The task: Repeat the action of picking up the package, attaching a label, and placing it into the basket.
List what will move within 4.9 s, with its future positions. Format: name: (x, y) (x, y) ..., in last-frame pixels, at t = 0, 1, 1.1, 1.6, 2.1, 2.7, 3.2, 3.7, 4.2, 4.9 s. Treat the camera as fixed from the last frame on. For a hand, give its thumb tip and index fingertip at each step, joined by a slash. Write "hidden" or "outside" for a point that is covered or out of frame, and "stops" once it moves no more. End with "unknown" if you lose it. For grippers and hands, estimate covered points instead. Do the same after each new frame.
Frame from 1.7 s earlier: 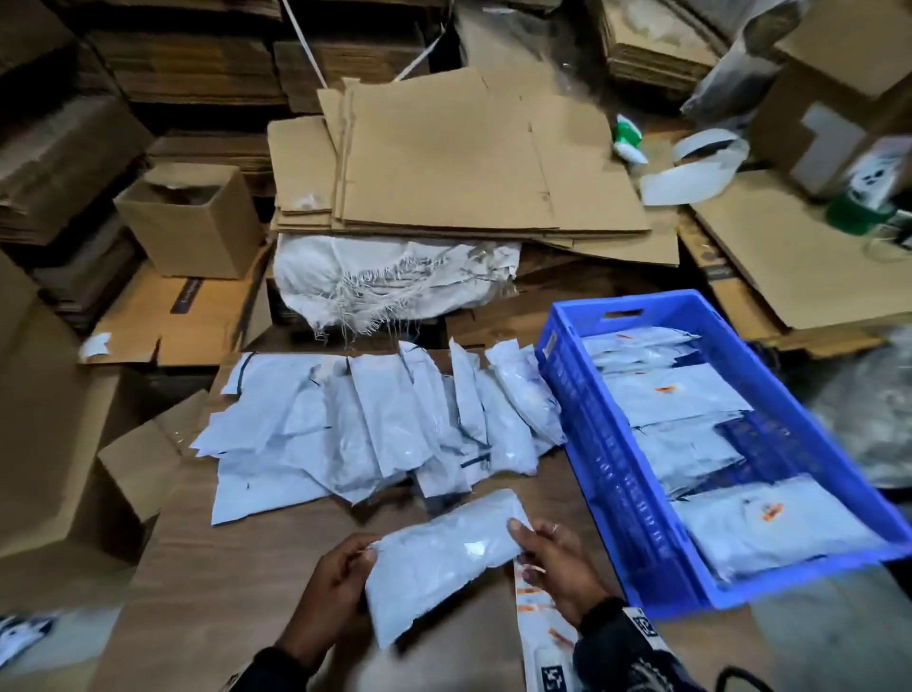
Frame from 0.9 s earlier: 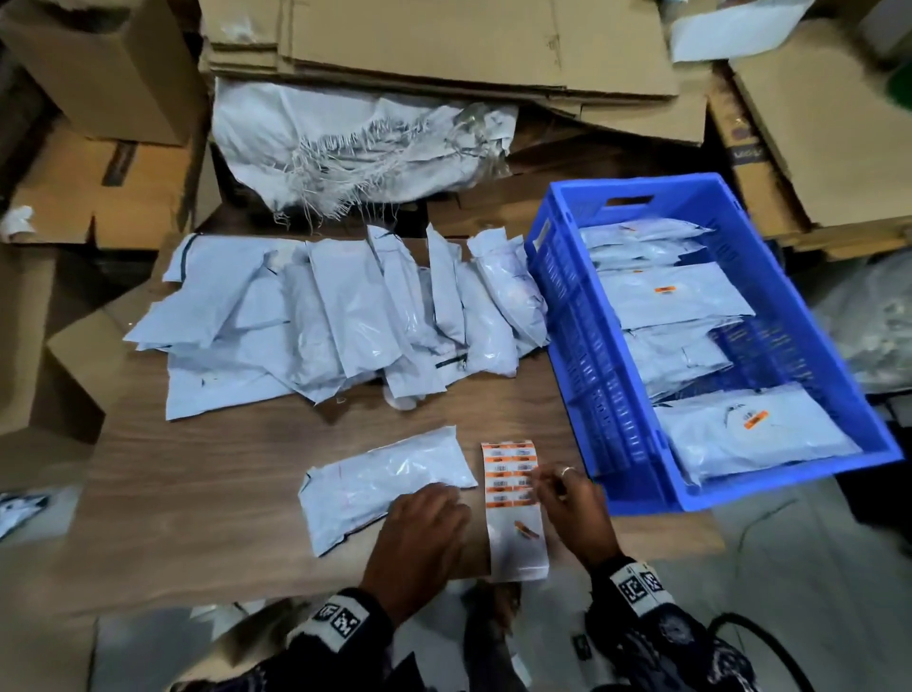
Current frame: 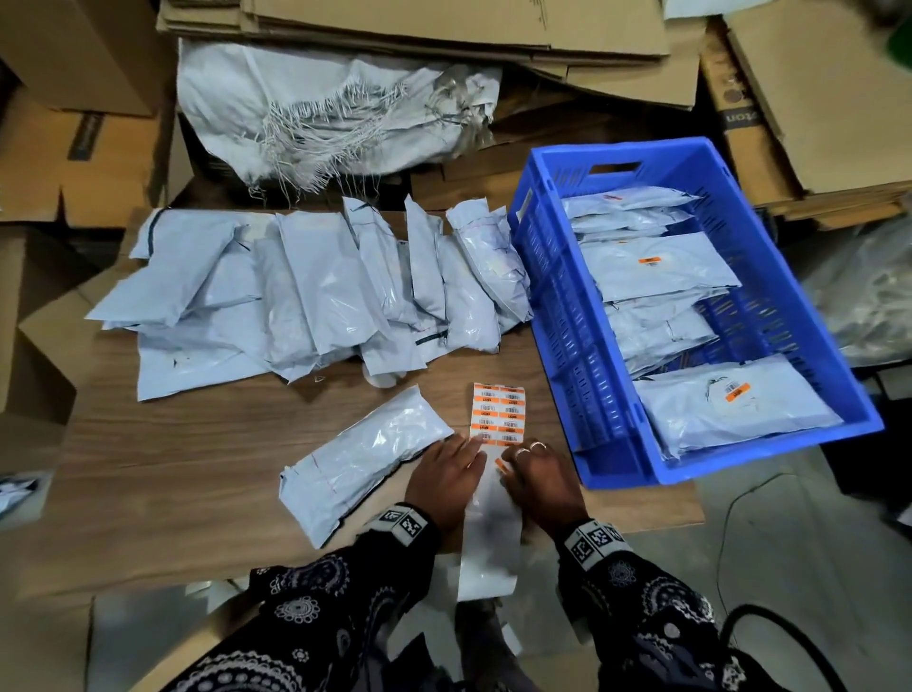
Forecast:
white plastic mailer package: (363, 461) (368, 451) (369, 451) (369, 451) (365, 452) (363, 451) (366, 452) (370, 462) (427, 371) (640, 232)
strip of orange barcode labels: (493, 489) (492, 449) stops
small orange barcode sticker: (503, 465) (411, 446) (388, 449) (372, 447) (376, 446) (376, 445) (377, 444) (376, 443) (445, 342) (674, 212)
left hand: (465, 502)/(469, 484) (347, 495)/(355, 472) (344, 505)/(352, 477) (342, 517)/(353, 494) (351, 546)/(375, 466) (347, 544)/(376, 471) (352, 544)/(370, 478) (346, 483)/(342, 416) (391, 383)/(398, 346) (429, 386)/(448, 366)
right hand: (502, 470)/(504, 457) (413, 436)/(416, 425) (388, 441)/(397, 426) (376, 442)/(379, 445) (384, 426)/(409, 427) (380, 426)/(408, 426) (387, 429)/(409, 427) (426, 420)/(431, 429) (460, 369)/(470, 365) (668, 240)/(680, 254)

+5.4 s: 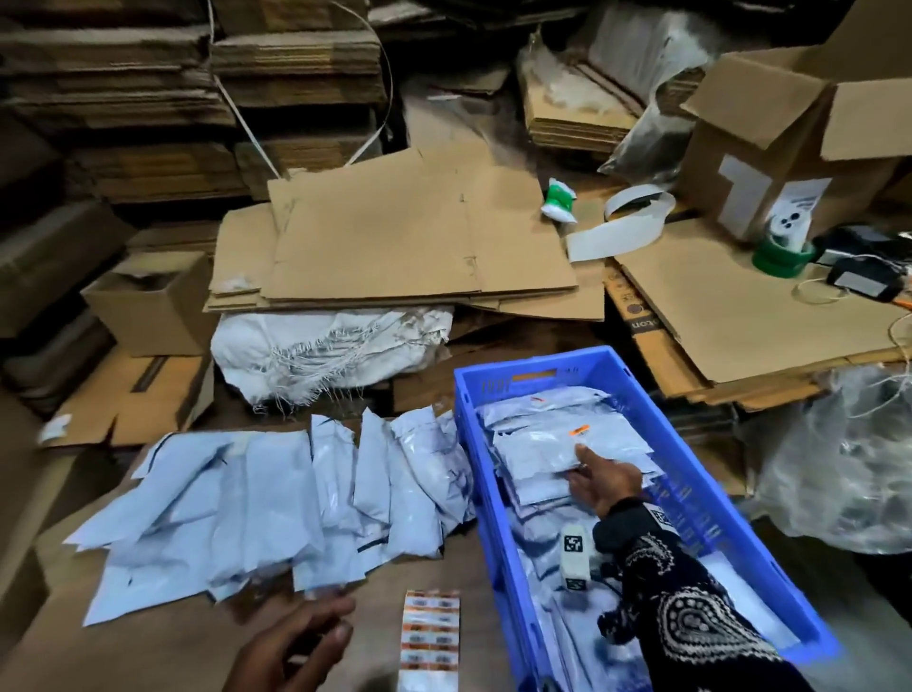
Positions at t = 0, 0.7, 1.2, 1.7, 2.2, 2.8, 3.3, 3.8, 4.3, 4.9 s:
white plastic mailer package: (281, 499) (281, 499) (277, 498) (316, 541) (278, 662) outside outside stops
strip of orange barcode labels: (429, 673) (429, 673) (429, 673) (429, 673) (429, 673) outside outside outside stops
left hand: (356, 643)/(354, 609) (277, 585)/(282, 576) (262, 541)/(232, 580) (242, 618)/(231, 629) outside outside outside outside outside outside
right hand: (572, 449)/(577, 470) (482, 484)/(483, 494) (299, 587)/(329, 607) (312, 573)/(330, 571) (334, 645)/(340, 632) outside/(435, 691) outside/(436, 665) (424, 688)/(436, 667) (423, 691)/(441, 657) (422, 689)/(435, 655)

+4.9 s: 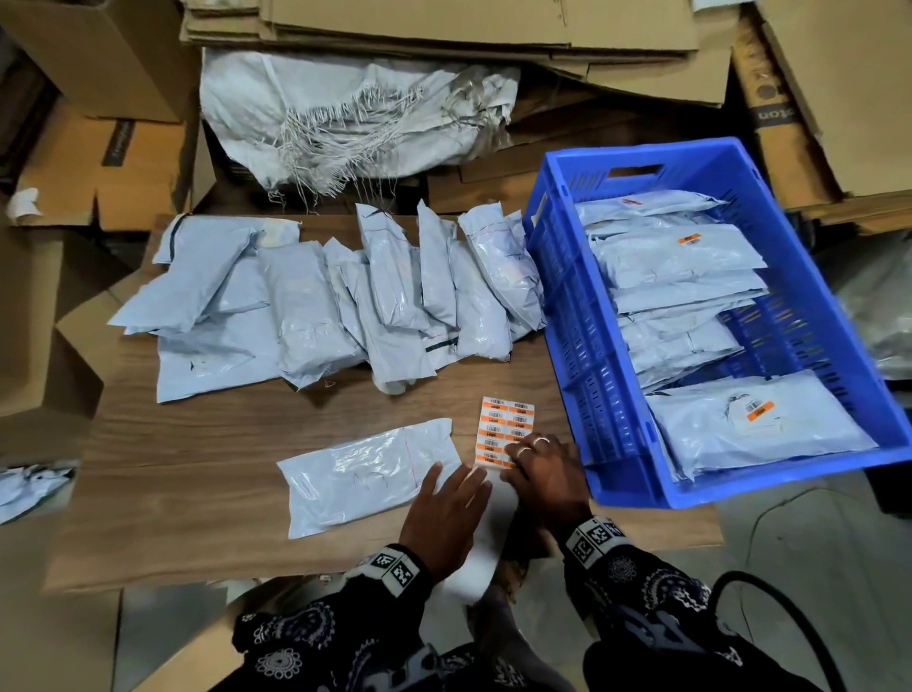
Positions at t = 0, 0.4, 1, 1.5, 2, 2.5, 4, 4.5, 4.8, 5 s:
strip of orange barcode labels: (496, 495) (497, 493) (496, 494) (496, 494) (496, 494) (496, 492) (513, 456) stops
small orange barcode sticker: hidden hidden hidden hidden hidden (541, 435) (384, 463) stops
left hand: (459, 549)/(477, 501) (464, 533)/(477, 497) (462, 541)/(477, 494) (461, 540)/(477, 494) (462, 537)/(478, 491) (463, 539)/(477, 493) (328, 547)/(331, 508) (323, 551)/(332, 514) stops
right hand: (501, 464)/(507, 440) (505, 463)/(507, 446) (504, 465)/(510, 446) (505, 461)/(511, 448) (507, 459)/(514, 465) (541, 429)/(540, 447) (373, 466)/(388, 470) (373, 474)/(397, 459) (367, 468)/(399, 460) (368, 453)/(399, 456)

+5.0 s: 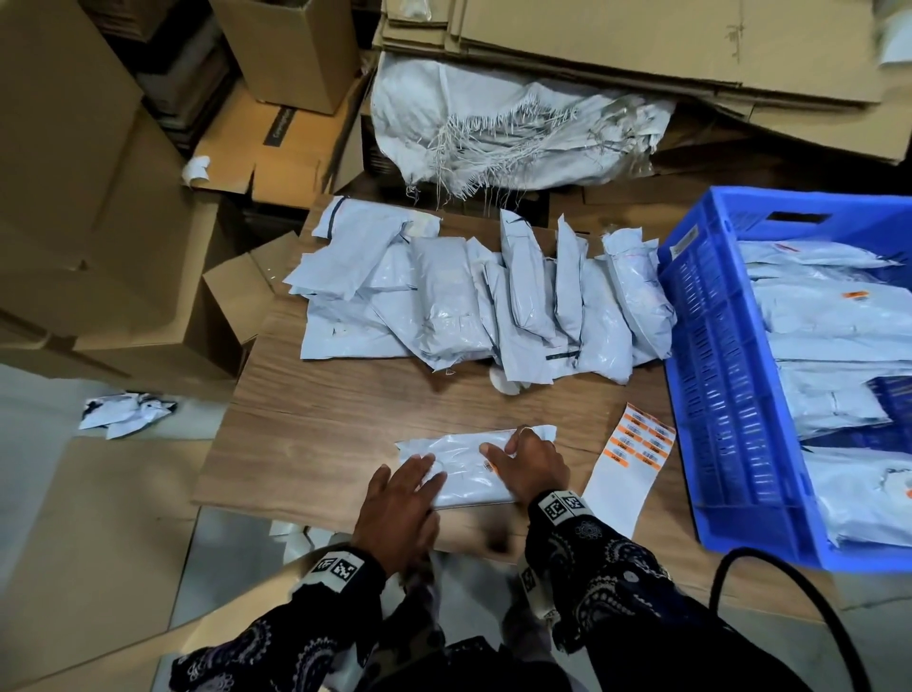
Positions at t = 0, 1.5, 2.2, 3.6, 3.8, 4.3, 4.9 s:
white plastic mailer package: (475, 465) (485, 475) (659, 359) (848, 288) stops
white plastic mailer package: (449, 300) (449, 300) (449, 300) (449, 300) (449, 300) (472, 306) (494, 463)
small orange barcode sticker: (487, 459) (489, 469) (675, 325) (864, 283) stops
left hand: (430, 529)/(438, 493) (460, 522)/(458, 453) (715, 373)/(724, 366) (493, 377)/(469, 356) (455, 338)/(416, 338) (457, 344)/(438, 344) (447, 451)/(461, 432)
right hand: (483, 444)/(509, 454) (513, 490)/(518, 457) (781, 366)/(749, 364) (723, 346)/(721, 378) (625, 407)/(630, 429) (580, 434)/(581, 461) (563, 476)/(571, 470)

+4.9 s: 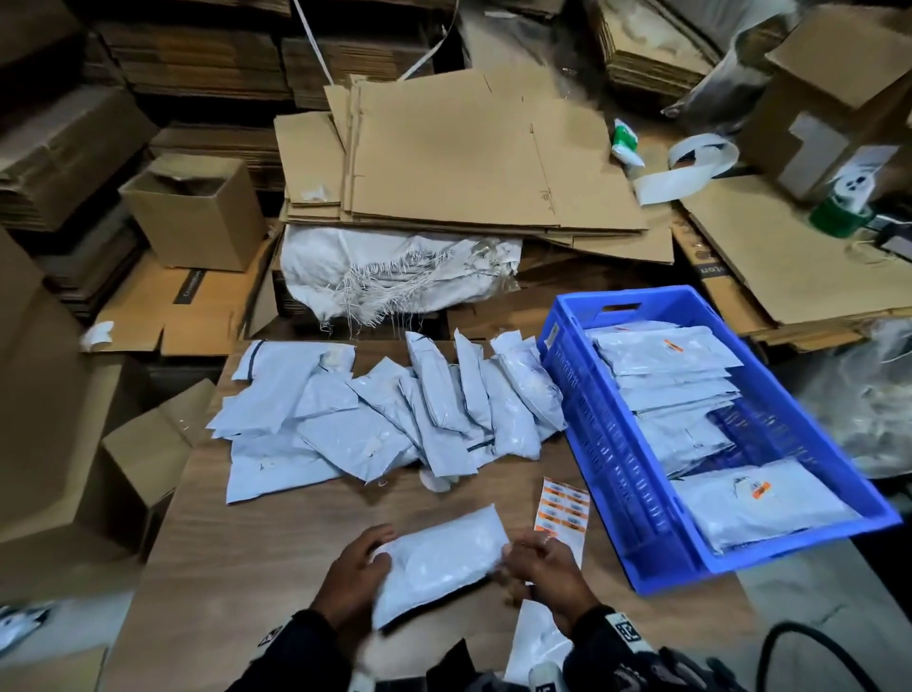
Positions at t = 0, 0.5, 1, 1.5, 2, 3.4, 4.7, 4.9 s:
white plastic mailer package: (439, 562) (467, 569) (457, 571) (457, 539) (449, 549) stops
strip of orange barcode labels: (550, 571) (547, 584) (538, 585) (545, 582) (550, 583) (550, 582) (553, 578) (553, 574)
left hand: (390, 560)/(402, 538) (444, 631)/(450, 582) (444, 637)/(450, 585) (459, 605)/(450, 559) (514, 657)/(519, 626) (524, 674)/(524, 636) (520, 661)/(521, 631) (523, 616)/(525, 596)
right hand: (502, 556)/(508, 549) (558, 544)/(556, 525) (543, 529)/(541, 523) (550, 523)/(552, 532) (546, 534)/(549, 533) (541, 524)/(548, 524) (560, 504)/(561, 509) (560, 501)/(559, 504)

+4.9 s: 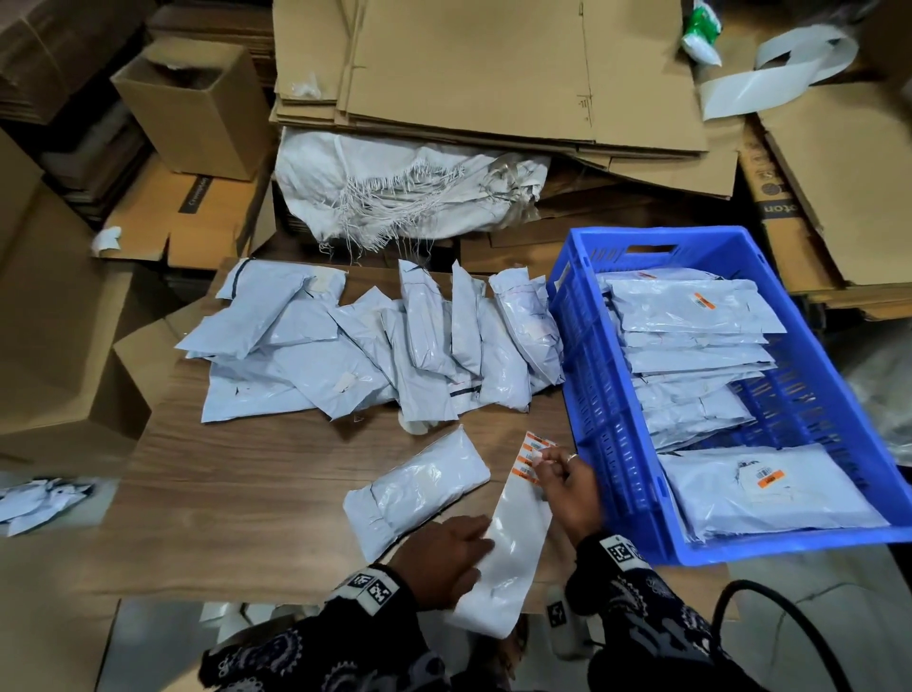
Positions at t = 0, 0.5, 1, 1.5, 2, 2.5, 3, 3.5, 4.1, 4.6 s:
white plastic mailer package: (416, 491) (419, 488) (420, 490) (418, 488) (420, 491) (424, 499) (508, 400) (762, 383) (735, 419) (719, 427)
small orange barcode sticker: (539, 459) (442, 476) (426, 480) (426, 480) (429, 481) (436, 484) (528, 373) (796, 369) (755, 409) hidden
left hand: (475, 570)/(484, 549) (391, 533)/(406, 506) (391, 549)/(406, 512) (390, 535)/(407, 502) (392, 522)/(409, 494) (404, 506)/(416, 452) (475, 409)/(490, 375) (520, 435)/(542, 428) (583, 481)/(607, 464) (509, 462)/(525, 462)
right hand: (538, 460)/(536, 463) (438, 473)/(450, 467) (423, 480)/(433, 491) (422, 485)/(443, 479) (429, 485)/(456, 487) (448, 489)/(470, 492) (516, 401)/(518, 399) (759, 390)/(752, 395) (725, 425)/(755, 452) (698, 329)/(725, 351)

